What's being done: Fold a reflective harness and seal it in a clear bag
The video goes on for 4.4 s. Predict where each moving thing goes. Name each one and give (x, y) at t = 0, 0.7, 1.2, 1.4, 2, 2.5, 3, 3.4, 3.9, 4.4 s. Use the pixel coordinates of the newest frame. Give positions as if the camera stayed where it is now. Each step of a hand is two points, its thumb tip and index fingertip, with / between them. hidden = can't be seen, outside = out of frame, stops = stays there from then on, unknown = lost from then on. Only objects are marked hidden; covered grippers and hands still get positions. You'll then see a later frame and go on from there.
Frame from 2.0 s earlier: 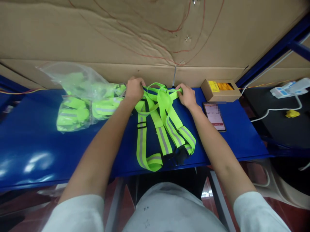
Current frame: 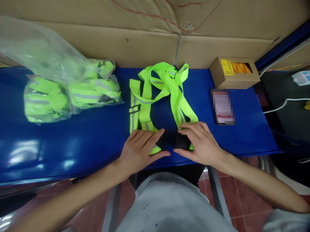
neon green reflective harness: (162, 100) (162, 101) (163, 101) (162, 101) (162, 101) (162, 101) (162, 106) (156, 114) (156, 111) (159, 115)
left hand: (169, 151)/(166, 131) (169, 151)/(162, 130) (169, 149)/(161, 129) (169, 150)/(162, 129) (167, 147)/(164, 132) (166, 148)/(163, 132) (167, 178)/(173, 153) (133, 103)/(134, 89) (132, 85)/(133, 83) (156, 100)/(155, 87)
right hand: (175, 150)/(178, 133) (174, 148)/(179, 133) (175, 147)/(180, 132) (175, 147)/(180, 131) (172, 146)/(177, 132) (176, 148)/(180, 133) (184, 157)/(179, 137) (155, 104)/(153, 103) (162, 75)/(161, 74) (167, 94)/(163, 71)

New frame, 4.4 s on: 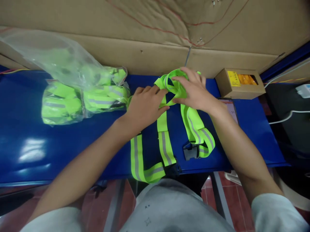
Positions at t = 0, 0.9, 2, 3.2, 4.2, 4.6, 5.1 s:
neon green reflective harness: (166, 121) (170, 119) (175, 114) (173, 122) (170, 120) (169, 114) (171, 114)
left hand: (164, 107)/(164, 95) (175, 101)/(169, 93) (165, 79)/(169, 68) (168, 100)/(171, 96) (159, 82)/(154, 66) (151, 68)/(150, 56) (168, 104)/(167, 100)
right hand: (174, 102)/(172, 80) (202, 86)/(210, 70) (208, 76)/(212, 68) (182, 88)/(177, 83) (190, 85)/(182, 79) (187, 90)/(184, 87) (195, 83)/(195, 71)

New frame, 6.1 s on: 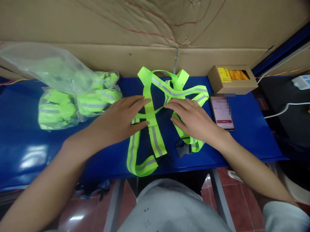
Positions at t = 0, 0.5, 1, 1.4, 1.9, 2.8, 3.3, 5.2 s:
neon green reflective harness: (164, 116) (160, 115) (156, 114) (153, 114) (148, 113) (156, 110) (157, 111) (161, 111)
left hand: (150, 122)/(152, 103) (136, 111)/(131, 112) (125, 119)/(126, 101) (133, 103)/(115, 94) (107, 86)/(88, 83) (92, 73)/(96, 76) (97, 71)/(90, 62) (144, 69)/(136, 63)
right hand: (173, 117)/(164, 109) (160, 104)/(157, 105) (172, 90)/(172, 87) (146, 174)/(146, 152) (153, 171)/(152, 156) (163, 154)/(165, 143) (164, 160)/(164, 143) (183, 82)/(186, 75)

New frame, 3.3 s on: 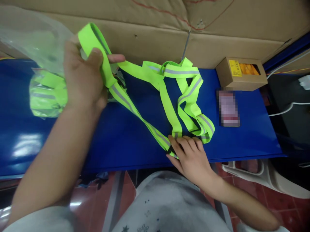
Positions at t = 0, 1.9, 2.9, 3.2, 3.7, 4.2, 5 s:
neon green reflective harness: (165, 102) (166, 103) (166, 108) (166, 109) (166, 104) (168, 115) (162, 105)
left hand: (99, 51)/(92, 39) (152, 55)/(143, 46) (174, 167)/(184, 163) (176, 164)/(181, 166) (174, 138)/(180, 136) (191, 174)/(193, 176) (189, 160)/(193, 158)
right hand: (169, 153)/(169, 137) (192, 73)/(195, 66) (199, 158)/(192, 142) (191, 151)/(188, 133) (192, 143)/(190, 139) (192, 154)/(185, 144) (145, 78)/(148, 71)

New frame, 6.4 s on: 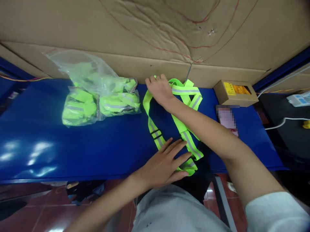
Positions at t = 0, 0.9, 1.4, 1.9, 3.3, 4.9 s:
left hand: (188, 175)/(191, 155) (186, 181)/(188, 163) (183, 170)/(188, 171) (184, 169)/(186, 170) (186, 158)/(185, 157) (191, 147)/(194, 139)
right hand: (152, 84)/(150, 86) (207, 132)/(196, 131) (210, 172)/(203, 149) (218, 156)/(203, 147) (207, 155)/(207, 149) (212, 154)/(207, 140)

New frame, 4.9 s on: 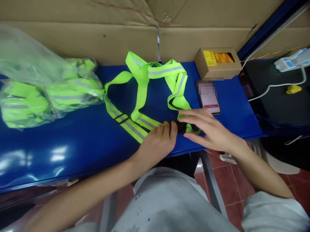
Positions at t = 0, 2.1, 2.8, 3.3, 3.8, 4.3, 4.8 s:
neon green reflective harness: (148, 100) (125, 103) (128, 108) (152, 75) (102, 104) (136, 107) (140, 107)
left hand: (167, 131)/(171, 122) (87, 143)/(105, 134) (129, 132)/(136, 126) (143, 55)/(162, 55) (40, 121)/(66, 109) (125, 141)/(128, 136) (138, 144)/(146, 141)
right hand: (186, 135)/(179, 121) (137, 33)/(150, 23) (156, 142)/(157, 116) unknown

